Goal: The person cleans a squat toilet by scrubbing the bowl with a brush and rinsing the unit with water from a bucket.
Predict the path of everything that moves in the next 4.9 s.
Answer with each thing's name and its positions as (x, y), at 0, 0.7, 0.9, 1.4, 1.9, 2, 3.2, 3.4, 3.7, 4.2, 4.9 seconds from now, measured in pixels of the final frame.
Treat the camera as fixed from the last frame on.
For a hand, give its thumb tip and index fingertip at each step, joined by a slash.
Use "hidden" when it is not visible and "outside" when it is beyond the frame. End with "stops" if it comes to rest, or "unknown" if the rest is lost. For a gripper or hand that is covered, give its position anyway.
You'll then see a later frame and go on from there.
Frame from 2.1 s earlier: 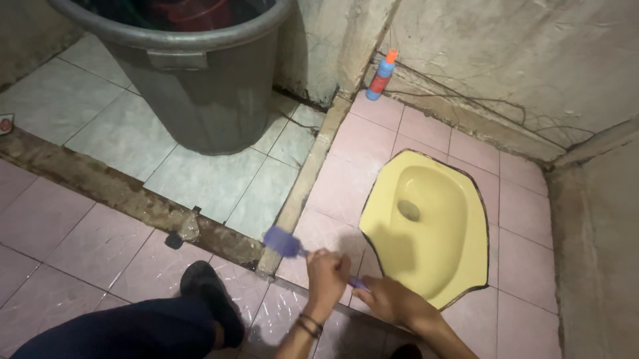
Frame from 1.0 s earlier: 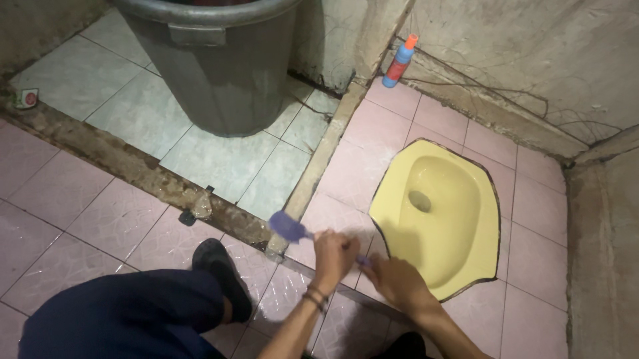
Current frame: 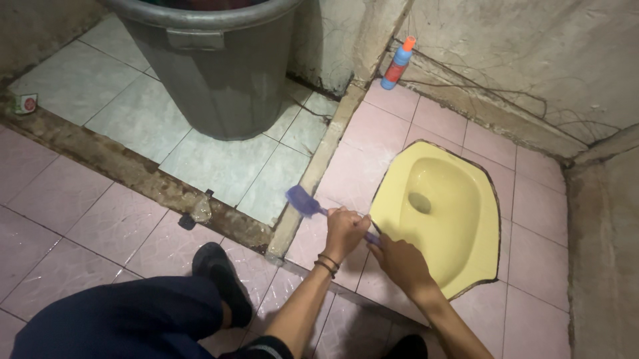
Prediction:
purple long-handled scrub brush: (324, 212) (338, 206) (335, 228) (349, 200) (363, 210) (355, 209) (363, 212) (359, 224) (375, 222) (371, 229) (354, 214)
left hand: (369, 218)/(358, 232) (382, 218)/(368, 229) (380, 235)/(372, 248) (389, 213)/(374, 224) (402, 229)/(386, 238) (391, 227)/(379, 237) (402, 233)/(388, 241) (398, 245)/(387, 250) (414, 247)/(400, 252) (408, 254)/(393, 264) (389, 238)/(377, 243)
right hand: (370, 247)/(384, 249) (382, 243)/(392, 248) (383, 264)/(380, 256) (383, 239)/(390, 248) (390, 254)/(399, 267) (381, 255)/(390, 267) (388, 262)/(396, 270) (386, 274)/(395, 283) (397, 271)/(408, 286) (392, 284)/(403, 289) (372, 264)/(379, 273)

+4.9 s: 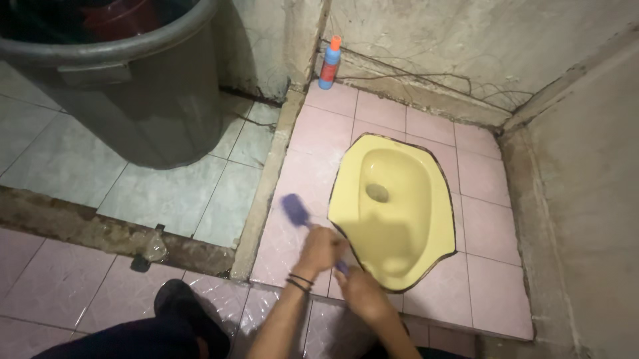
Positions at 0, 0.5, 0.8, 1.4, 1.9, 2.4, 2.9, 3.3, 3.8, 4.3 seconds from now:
purple long-handled scrub brush: (310, 226) (304, 219) (289, 244) (294, 248) (325, 256) (341, 287) (339, 288) (339, 291) (341, 287) (333, 284)
left hand: (347, 242)/(337, 250) (338, 233)/(326, 244) (327, 254)/(318, 265) (334, 253)/(324, 267) (367, 273)/(350, 281) (389, 305)/(372, 318) (389, 300)/(375, 314) (390, 303)/(376, 316) (388, 297)/(376, 314) (383, 292)/(372, 304)
right hand: (337, 271)/(346, 278) (328, 265)/(337, 273) (323, 289)/(335, 292) (332, 292)/(344, 291) (359, 308)/(369, 309) (380, 346)/(383, 343) (388, 345)/(398, 343) (391, 343)/(401, 338) (395, 341)/(404, 330) (386, 335)/(393, 326)

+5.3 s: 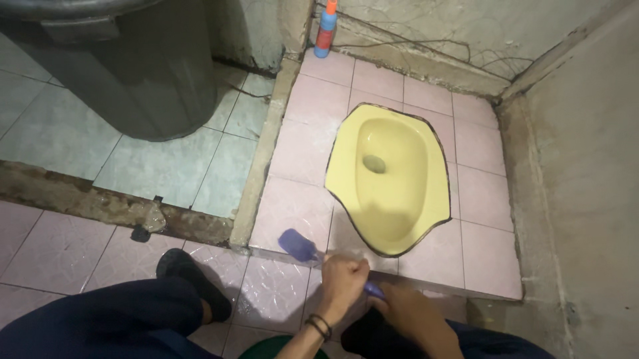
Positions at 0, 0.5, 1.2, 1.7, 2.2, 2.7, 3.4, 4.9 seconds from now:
purple long-handled scrub brush: (319, 256) (327, 238) (316, 248) (301, 253) (293, 252) (289, 250) (306, 261) (292, 240)
left hand: (365, 260)/(356, 275) (375, 246)/(362, 260) (363, 256)/(357, 264) (347, 250)/(342, 270) (336, 247)/(331, 263) (333, 244)/(330, 261) (352, 255)/(345, 277) (338, 235)/(332, 251)
right hand: (374, 300)/(380, 290) (375, 294)/(377, 278) (368, 297)/(370, 284) (360, 292)/(369, 280) (355, 290)/(360, 279) (350, 282)/(355, 272) (366, 295)/(376, 285) (347, 272)/(356, 261)

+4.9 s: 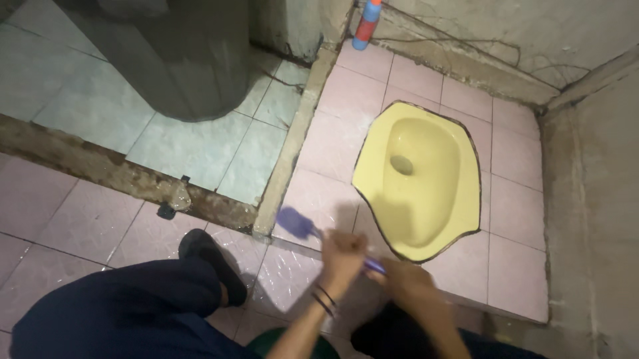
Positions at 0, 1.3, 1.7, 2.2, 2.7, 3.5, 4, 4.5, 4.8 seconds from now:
purple long-handled scrub brush: (318, 233) (323, 246) (310, 240) (287, 213) (289, 209) (291, 225) (291, 227) (293, 224) (301, 193)
left hand: (365, 234)/(357, 250) (373, 246)/(363, 264) (360, 240)/(351, 258) (333, 207)/(328, 226) (333, 205)/(330, 220) (340, 215)/(334, 233) (342, 216)/(336, 235) (342, 212)/(338, 229) (351, 190)/(341, 210)
right hand: (370, 273)/(379, 263) (380, 284)/(387, 277) (367, 279)/(372, 268) (343, 241)/(353, 235) (344, 238)/(357, 235) (348, 245)/(361, 242) (350, 248)/(362, 244) (354, 241)/(366, 238) (348, 221)/(365, 220)

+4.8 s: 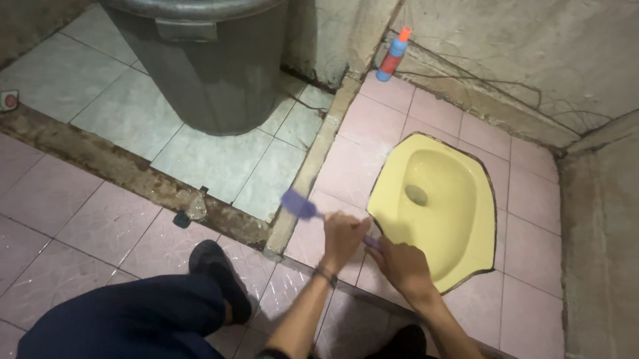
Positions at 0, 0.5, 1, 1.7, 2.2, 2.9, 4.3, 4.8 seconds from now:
purple long-handled scrub brush: (321, 216) (316, 239) (327, 211) (330, 196) (360, 183) (357, 184) (375, 158) (401, 152)
left hand: (370, 219)/(358, 237) (371, 239)/(361, 255) (376, 218)/(362, 232) (376, 211)/(365, 220) (365, 201)/(360, 193) (347, 205)/(348, 207) (340, 202)/(345, 206) (336, 203)/(341, 206)
right hand: (365, 249)/(382, 251) (373, 272)/(385, 270) (371, 246)/(385, 248) (369, 237)/(379, 245) (382, 224)/(390, 229) (380, 216)/(385, 223) (381, 191)/(385, 201) (395, 176)/(399, 187)

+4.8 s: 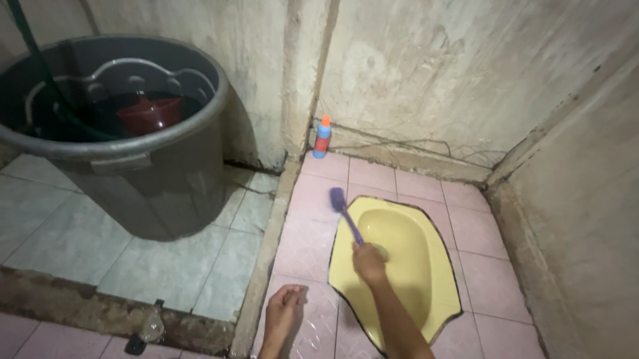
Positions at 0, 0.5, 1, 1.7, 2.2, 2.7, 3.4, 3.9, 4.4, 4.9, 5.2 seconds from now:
purple long-handled scrub brush: (349, 222) (349, 224) (321, 237) (333, 239) (334, 258) (360, 250) (320, 258) (357, 258) (358, 256) (314, 245) (327, 228)
left hand: (298, 289)/(304, 291) (301, 290)/(308, 290) (305, 293)/(311, 291) (301, 295)/(309, 294) (305, 296)/(311, 294) (313, 301)/(319, 300) (310, 300)/(317, 300) (320, 303)/(324, 303) (322, 306)/(327, 305) (313, 299)/(319, 301) (304, 297)/(310, 297)
right hand: (350, 246)/(358, 255) (358, 244)/(365, 259) (347, 259)/(355, 268) (346, 270)/(353, 278) (365, 284)/(374, 290) (377, 283)/(386, 292) (345, 285)/(356, 295) (372, 292)/(382, 305) (367, 288)/(375, 294) (335, 267)/(346, 274) (333, 250)/(342, 263)

